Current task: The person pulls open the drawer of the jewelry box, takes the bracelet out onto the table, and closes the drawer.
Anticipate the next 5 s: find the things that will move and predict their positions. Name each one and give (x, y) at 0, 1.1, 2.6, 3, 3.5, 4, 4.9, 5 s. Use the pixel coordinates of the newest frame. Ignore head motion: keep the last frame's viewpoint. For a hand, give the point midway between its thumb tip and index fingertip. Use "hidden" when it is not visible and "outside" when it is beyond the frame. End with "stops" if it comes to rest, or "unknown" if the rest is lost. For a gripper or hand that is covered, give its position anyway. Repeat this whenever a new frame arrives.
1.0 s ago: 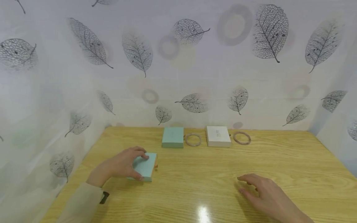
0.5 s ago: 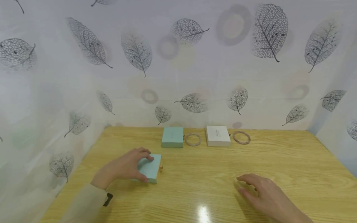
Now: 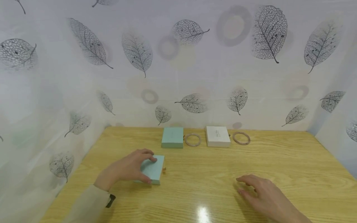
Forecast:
light blue jewelry box: (152, 169) (163, 172) (168, 170) stops
left hand: (153, 172) (165, 176) (171, 174) (172, 173) stops
right hand: (237, 187) (236, 187) (236, 187) (234, 186) (223, 182) (203, 163) (181, 165) (181, 165)

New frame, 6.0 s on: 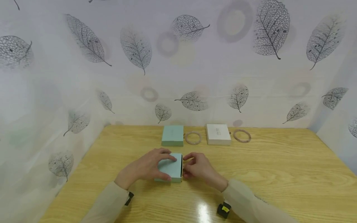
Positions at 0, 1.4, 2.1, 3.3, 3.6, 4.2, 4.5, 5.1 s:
light blue jewelry box: (169, 167) (169, 167) (168, 167) (169, 168) (168, 167) (162, 168) (157, 168) (155, 168)
black-lined jewelry box drawer: (182, 167) (184, 168) (185, 168) (186, 168) (186, 168) (178, 168) (174, 168) (174, 168)
pale bangle bracelet: hidden (182, 166) (182, 167) (183, 167) (184, 167) (176, 167) (172, 167) (171, 167)
left hand: (173, 171) (173, 171) (173, 171) (173, 171) (173, 171) (166, 171) (161, 171) (160, 171)
right hand: (184, 164) (188, 164) (190, 164) (193, 165) (194, 165) (186, 164) (181, 164) (182, 164)

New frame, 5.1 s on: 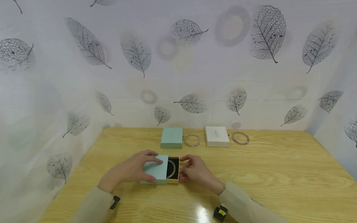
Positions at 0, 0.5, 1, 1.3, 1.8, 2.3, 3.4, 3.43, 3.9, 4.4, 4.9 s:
light blue jewelry box: (155, 170) (155, 169) (155, 169) (155, 169) (155, 170) (155, 169) (150, 168) (150, 168) (142, 167) stops
black-lined jewelry box drawer: (173, 170) (174, 170) (175, 170) (175, 170) (177, 170) (177, 170) (175, 169) (174, 169) (164, 169) stops
pale bangle bracelet: (170, 169) (171, 169) (171, 169) (173, 169) (174, 169) (175, 169) (174, 168) (172, 168) (162, 168) stops
left hand: (159, 173) (159, 173) (159, 173) (159, 173) (159, 173) (159, 173) (155, 171) (154, 171) (146, 171) stops
right hand: (181, 166) (183, 166) (185, 166) (187, 167) (189, 167) (191, 167) (188, 166) (187, 166) (177, 166) (173, 162) (172, 166)

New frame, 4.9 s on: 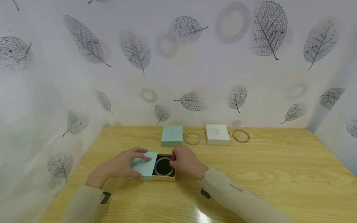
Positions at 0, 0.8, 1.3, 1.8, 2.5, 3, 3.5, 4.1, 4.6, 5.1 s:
pale bangle bracelet: (164, 167) (168, 165) (167, 165) (167, 165) (170, 164) (174, 163) (178, 164) (183, 165) (188, 165) (194, 164)
right hand: (172, 164) (173, 158) (171, 158) (172, 158) (176, 157) (180, 158) (184, 159) (189, 160) (194, 160) (201, 159)

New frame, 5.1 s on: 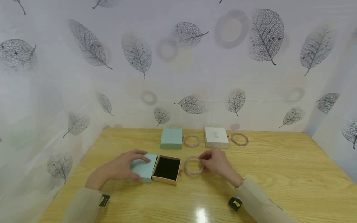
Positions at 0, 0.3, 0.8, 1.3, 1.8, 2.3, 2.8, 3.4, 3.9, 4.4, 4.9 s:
right hand: (200, 161) (201, 162) (199, 163) (200, 165) (191, 161) (180, 165) (178, 164) stops

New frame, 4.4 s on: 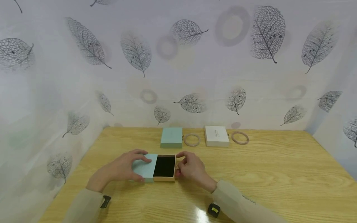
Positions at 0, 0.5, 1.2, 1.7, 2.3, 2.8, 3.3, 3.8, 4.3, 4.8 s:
black-lined jewelry box drawer: (165, 168) (164, 169) (163, 169) (161, 168) (160, 168) (160, 168) (158, 168) stops
right hand: (177, 162) (176, 163) (174, 163) (171, 163) (169, 163) (168, 163) (166, 163) (163, 163) (159, 164) (158, 163)

